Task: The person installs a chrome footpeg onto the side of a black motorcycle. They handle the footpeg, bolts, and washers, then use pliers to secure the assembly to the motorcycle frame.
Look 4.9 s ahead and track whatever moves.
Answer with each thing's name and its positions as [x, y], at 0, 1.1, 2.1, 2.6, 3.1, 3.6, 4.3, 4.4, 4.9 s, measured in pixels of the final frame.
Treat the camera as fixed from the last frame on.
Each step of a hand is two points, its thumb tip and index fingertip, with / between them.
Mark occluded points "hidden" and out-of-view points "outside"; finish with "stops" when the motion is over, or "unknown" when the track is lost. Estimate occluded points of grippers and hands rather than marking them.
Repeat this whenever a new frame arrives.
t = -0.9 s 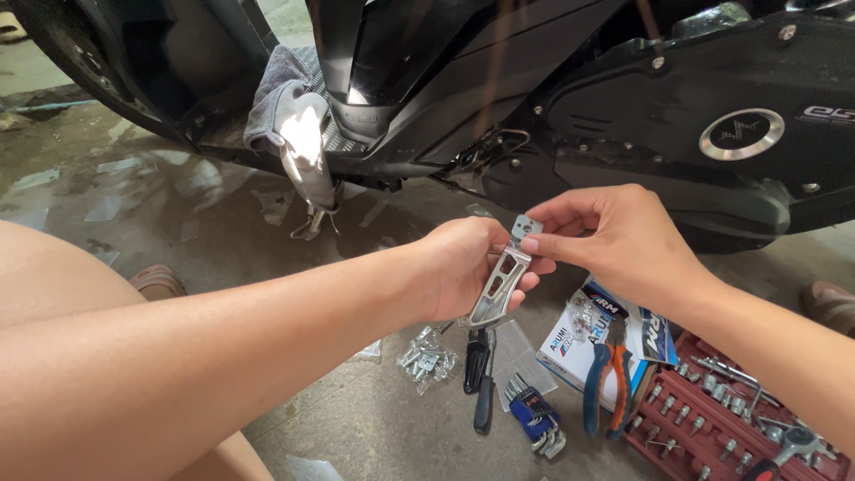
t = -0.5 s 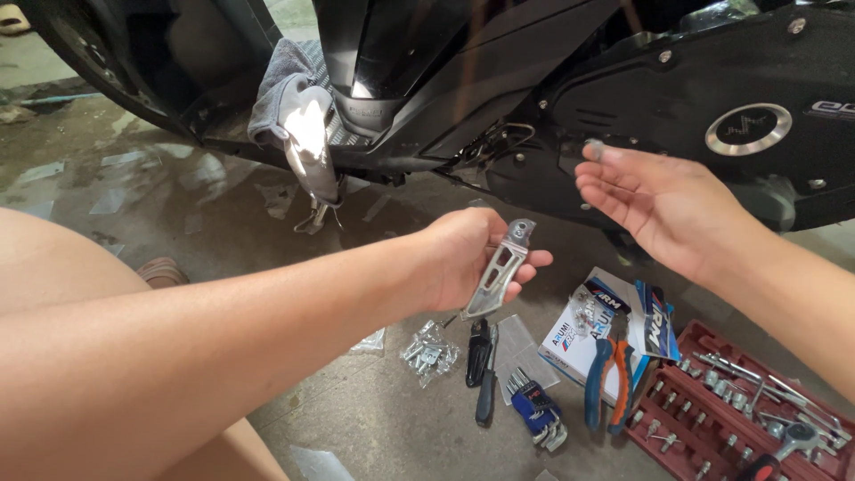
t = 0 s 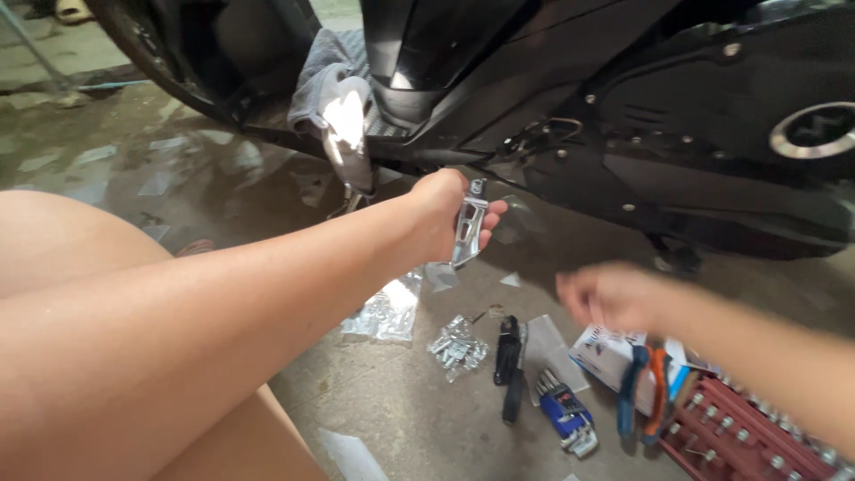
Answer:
chrome footpeg: [469, 223] [555, 198] [579, 192] [575, 192] [572, 194] [572, 193] [568, 190] stops
black footpeg: [506, 350] [683, 172] [657, 190] [653, 196] [651, 201] [648, 195] stops
left hand: [465, 187]/[493, 200] [554, 151]/[587, 172] [563, 140]/[583, 158] [563, 142]/[572, 160] [558, 146]/[569, 165] [557, 148]/[572, 157] [554, 142]/[567, 163] stops
right hand: [571, 282]/[565, 282] [657, 129]/[632, 175] [643, 170]/[602, 178] [632, 183]/[595, 177] [632, 186]/[596, 182] [631, 188]/[597, 178] [630, 181]/[598, 177] stops

